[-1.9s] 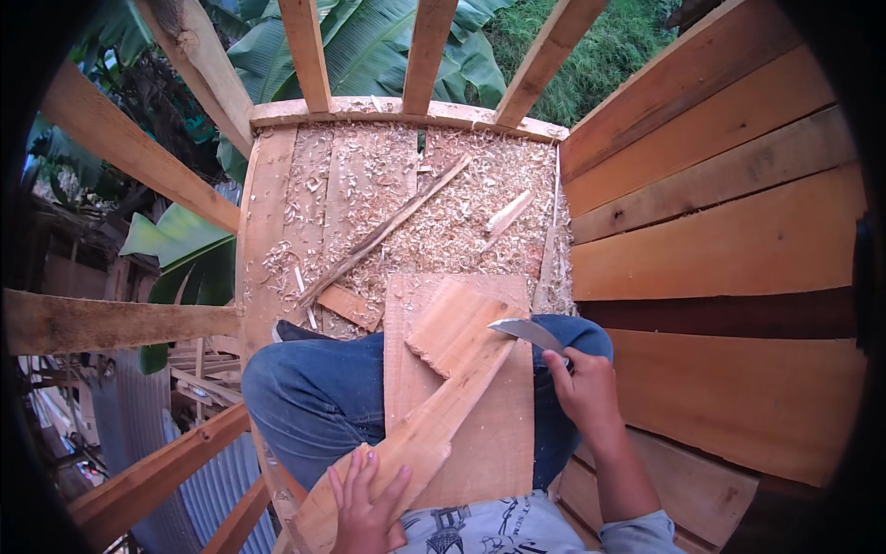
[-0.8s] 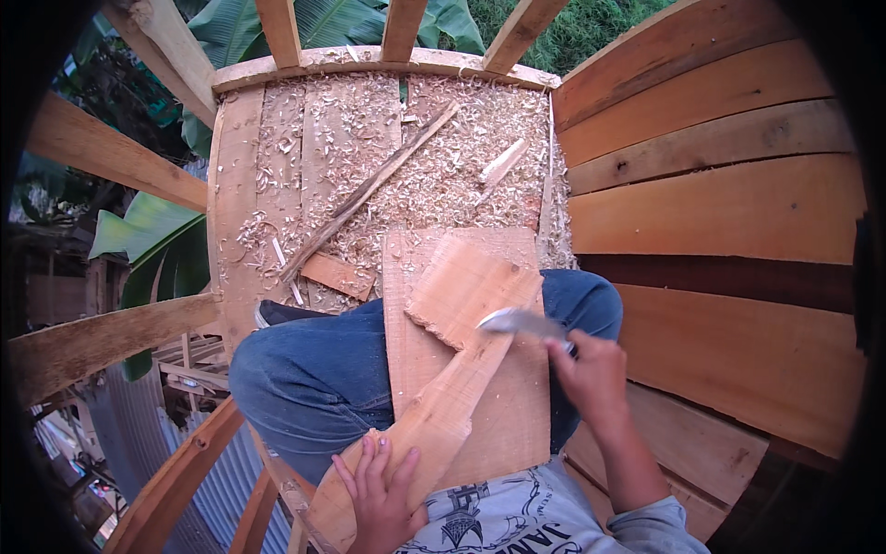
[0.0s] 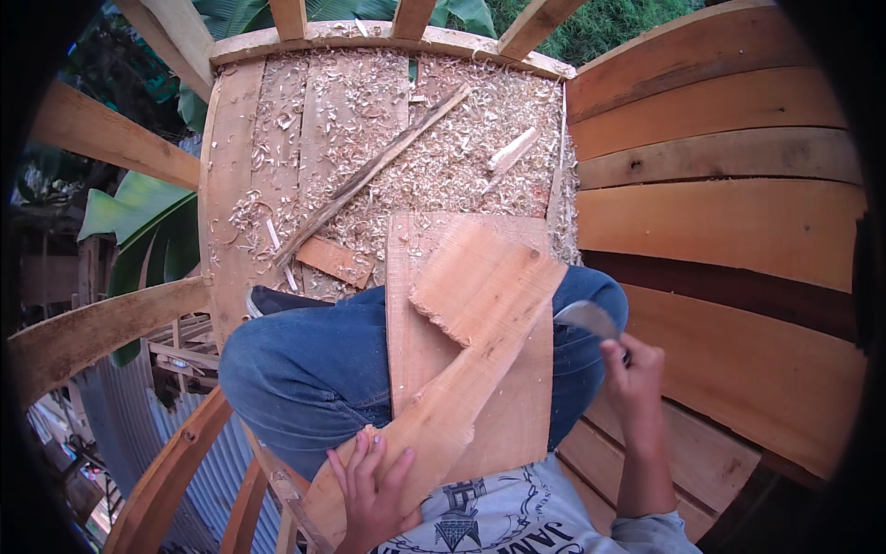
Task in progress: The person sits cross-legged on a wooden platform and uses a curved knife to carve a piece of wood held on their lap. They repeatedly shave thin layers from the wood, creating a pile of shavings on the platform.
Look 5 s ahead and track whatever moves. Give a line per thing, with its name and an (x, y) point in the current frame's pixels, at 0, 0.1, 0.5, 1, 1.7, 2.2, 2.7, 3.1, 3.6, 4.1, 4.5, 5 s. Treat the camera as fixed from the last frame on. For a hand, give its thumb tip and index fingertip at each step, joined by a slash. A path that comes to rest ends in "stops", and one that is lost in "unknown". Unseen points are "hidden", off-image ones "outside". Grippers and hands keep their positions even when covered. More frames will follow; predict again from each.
curved knife: (598, 321) (484, 413) (615, 289) (629, 262) (560, 304) (542, 334) (546, 317) (537, 322) (472, 393) (623, 275) (484, 390) (610, 303)
left hand: (409, 506)/(402, 457) (410, 502)/(403, 453) (423, 503)/(415, 454) (428, 503)/(415, 456) (421, 495)/(412, 447) (433, 497)/(416, 449) (419, 497)/(409, 444) (417, 495)/(413, 444) (414, 494)/(412, 445) (414, 498)/(403, 449) (410, 498)/(400, 449) (400, 494)/(391, 454)
right hand: (595, 340)/(604, 360) (495, 430)/(534, 420) (611, 314)/(624, 341) (633, 280)/(637, 319) (563, 320)/(601, 335) (546, 347)/(586, 350) (550, 337)/(583, 350) (542, 343)/(568, 354) (494, 406)/(527, 401) (625, 299)/(635, 314) (507, 397)/(531, 392) (603, 339)/(603, 359)

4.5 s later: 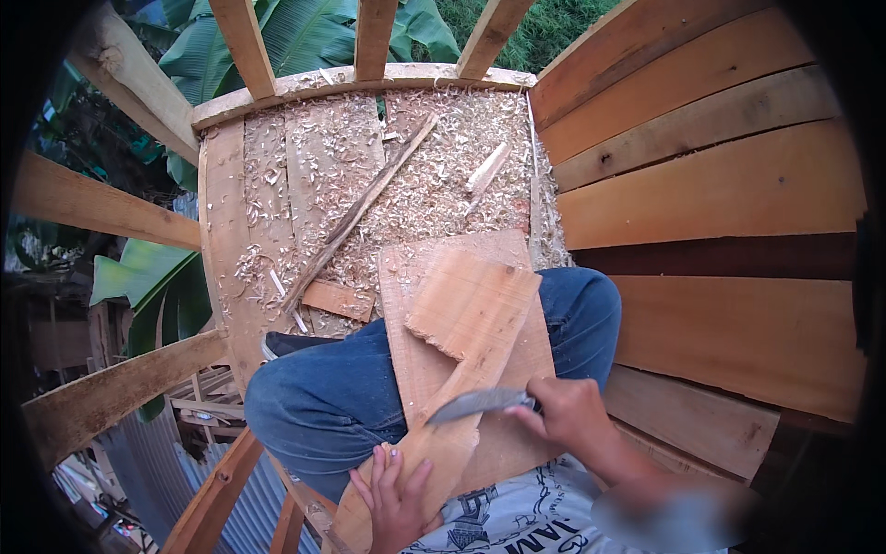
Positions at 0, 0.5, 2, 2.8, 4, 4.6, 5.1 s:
curved knife: (490, 399) (597, 297) (597, 277) (515, 416) (520, 410) (593, 283) (613, 255)
carved wood piece with a wide square end: (458, 392) (455, 402) (460, 409) (469, 399) (463, 402) (459, 410) (460, 413)
left hand: (439, 510)/(422, 465) (428, 508)/(414, 471) (457, 514)/(433, 470) (455, 511)/(439, 467) (450, 508)/(416, 487) stops
right hand: (512, 402)/(536, 394) (595, 332)/(599, 351) (604, 306)/(625, 327) (535, 429)/(566, 425) (536, 425)/(575, 422) (597, 313)/(617, 328) (621, 273)/(629, 300)

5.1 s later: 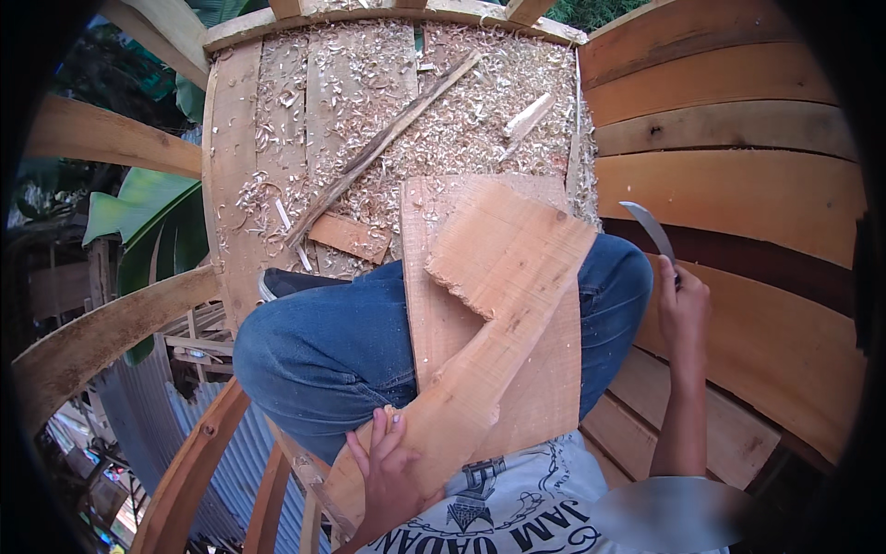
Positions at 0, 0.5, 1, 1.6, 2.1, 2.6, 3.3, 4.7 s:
curved knife: (656, 233) (637, 202) (508, 153) (550, 161) (607, 206) (554, 172) (513, 332) (527, 329)
carved wood piece with a wide square end: (473, 375) (459, 367) (444, 352) (358, 424) (382, 473) (433, 389) (460, 364) (470, 375)
flat rectangular wooden board: (491, 316) (491, 316) (474, 309) (469, 324) (482, 374) (467, 333) stops
left hand: (450, 479)/(416, 452) (439, 468)/(399, 452) (424, 481)/(396, 447) (375, 509)/(351, 468) (388, 545)/(352, 510) (423, 471)/(402, 423) (438, 449)/(423, 412) (442, 460)/(426, 429)
right hand: (663, 254)/(664, 284) (647, 221)/(650, 252) (517, 181)/(526, 195) (541, 202)/(552, 222) (587, 272)/(576, 251) (547, 219)/(552, 234) (533, 360)/(547, 357) (553, 347)/(570, 350)

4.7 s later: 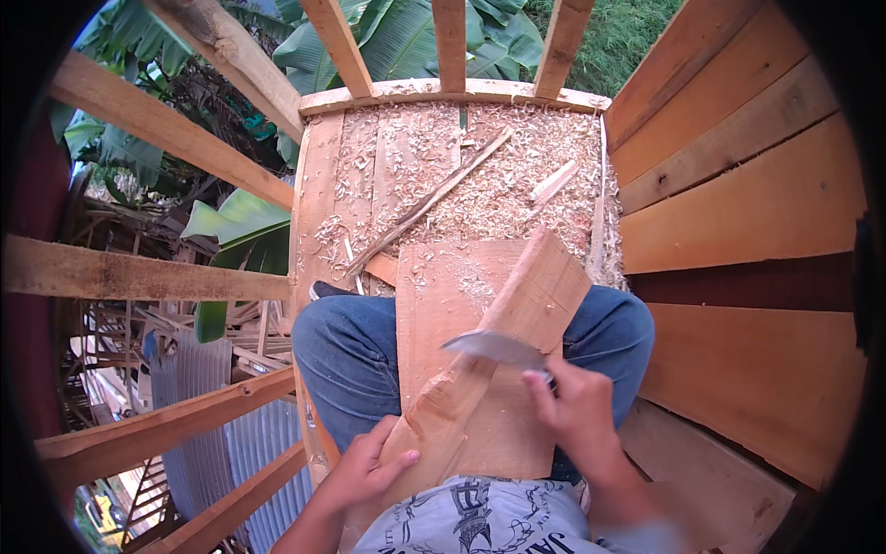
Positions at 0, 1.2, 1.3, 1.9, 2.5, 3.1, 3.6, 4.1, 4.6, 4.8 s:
curved knife: (505, 350) (459, 376) (456, 380) (538, 341) (597, 285) (591, 275) (616, 254) (543, 311) (537, 337) (564, 277)
carved wood piece with a wide square end: (458, 389) (463, 365) (464, 363) (465, 378) (468, 379) (470, 379) (473, 382) (478, 370) stops
left hand: (415, 455)/(412, 427) (413, 456)/(407, 430) (414, 456)/(407, 429) (415, 465)/(409, 438) (416, 470)/(409, 442) (418, 470)/(410, 446) (413, 477)/(407, 443) (419, 466)/(412, 439) (423, 470)/(418, 443) (418, 473)/(415, 451)
right hand: (526, 368)/(550, 378) (496, 387)/(530, 390) (485, 398)/(522, 400) (555, 366)/(582, 380) (606, 315)/(623, 339) (597, 308)/(617, 334) (615, 286)/(634, 318) (547, 329)/(596, 338) (548, 351)/(585, 363) (572, 293)/(603, 313)

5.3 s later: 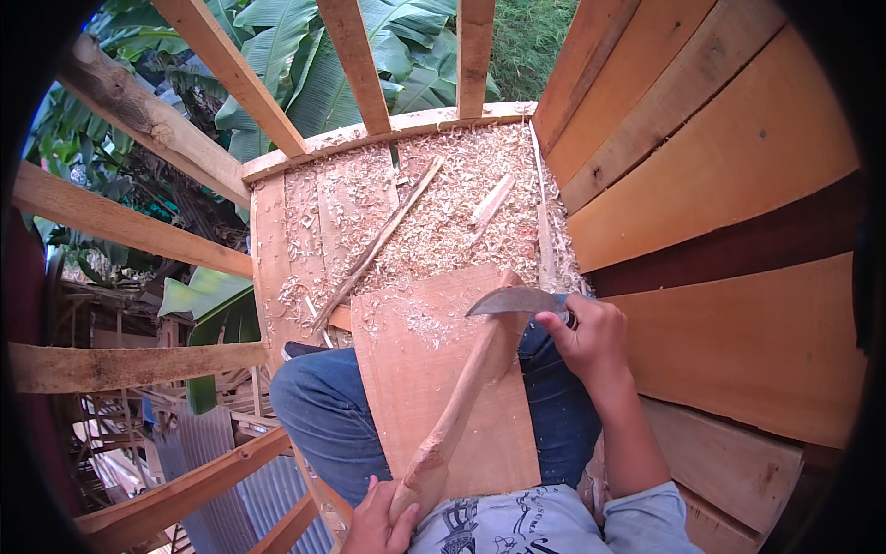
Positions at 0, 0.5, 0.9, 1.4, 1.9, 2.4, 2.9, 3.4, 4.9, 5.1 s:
curved knife: (526, 299) (548, 274) (575, 275) (532, 374) (478, 418) (467, 444) (461, 448) (491, 432) (460, 444) (493, 382)
carved wood piece with a wide square end: (455, 410) (460, 412) (487, 415) (445, 401) (441, 406) (445, 413) stops
left hand: (412, 509)/(408, 486) (418, 514)/(414, 490) (427, 522)/(421, 485) (406, 514)/(402, 474) (411, 514)/(409, 473) (418, 512)/(420, 469) stops
right hand: (534, 314)/(564, 327) (555, 291)/(574, 314) (582, 306)/(595, 334) (537, 395)/(564, 402) (495, 435)/(536, 431) (483, 456)/(524, 450) (476, 461)/(515, 457) (502, 446)/(542, 444) (474, 459)/(520, 449) (505, 400)/(548, 400)

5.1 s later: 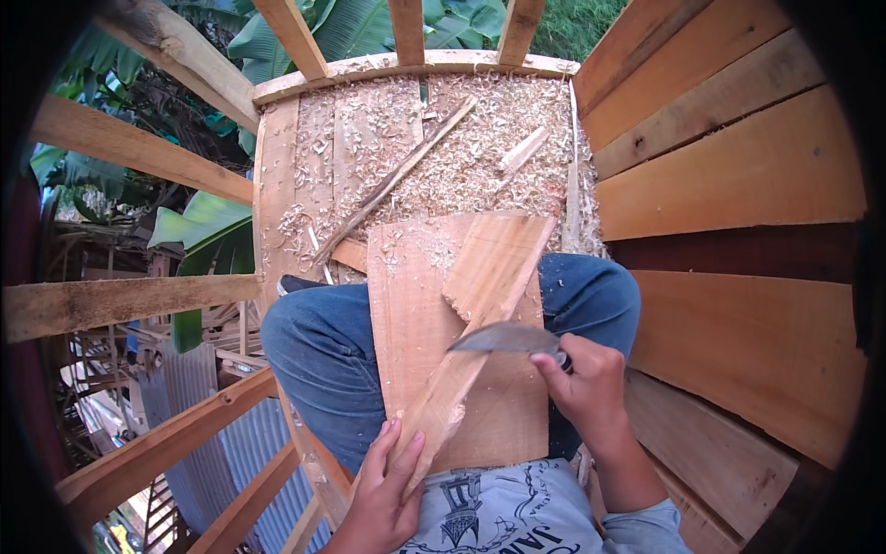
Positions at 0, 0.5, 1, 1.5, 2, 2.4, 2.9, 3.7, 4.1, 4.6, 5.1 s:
curved knife: (515, 338) (503, 354) (451, 407) (475, 350) (487, 344) (496, 326) (491, 338) (462, 358) (516, 301) (473, 361) (497, 359)
carved wood piece with a wide square end: (455, 371) (455, 375) (445, 364) (441, 370) (443, 369) (443, 369) (436, 364) (425, 356) (435, 363) stops
left hand: (415, 483)/(424, 437) (416, 482)/(421, 434) (417, 481)/(417, 432) (416, 480)/(416, 433) (412, 479)/(415, 433) (414, 480)/(413, 434) (399, 480)/(402, 427) (395, 480)/(397, 424) (403, 480)/(396, 424) stops
right hand: (527, 359)/(570, 365) (512, 370)/(559, 373) (474, 411)/(513, 406) (491, 370)/(528, 374) (499, 358)/(534, 361) (498, 358)/(532, 363) (505, 363)/(523, 362) (478, 375)/(529, 377) (524, 323)/(569, 338) (486, 379)/(535, 379) (510, 377)/(555, 382)

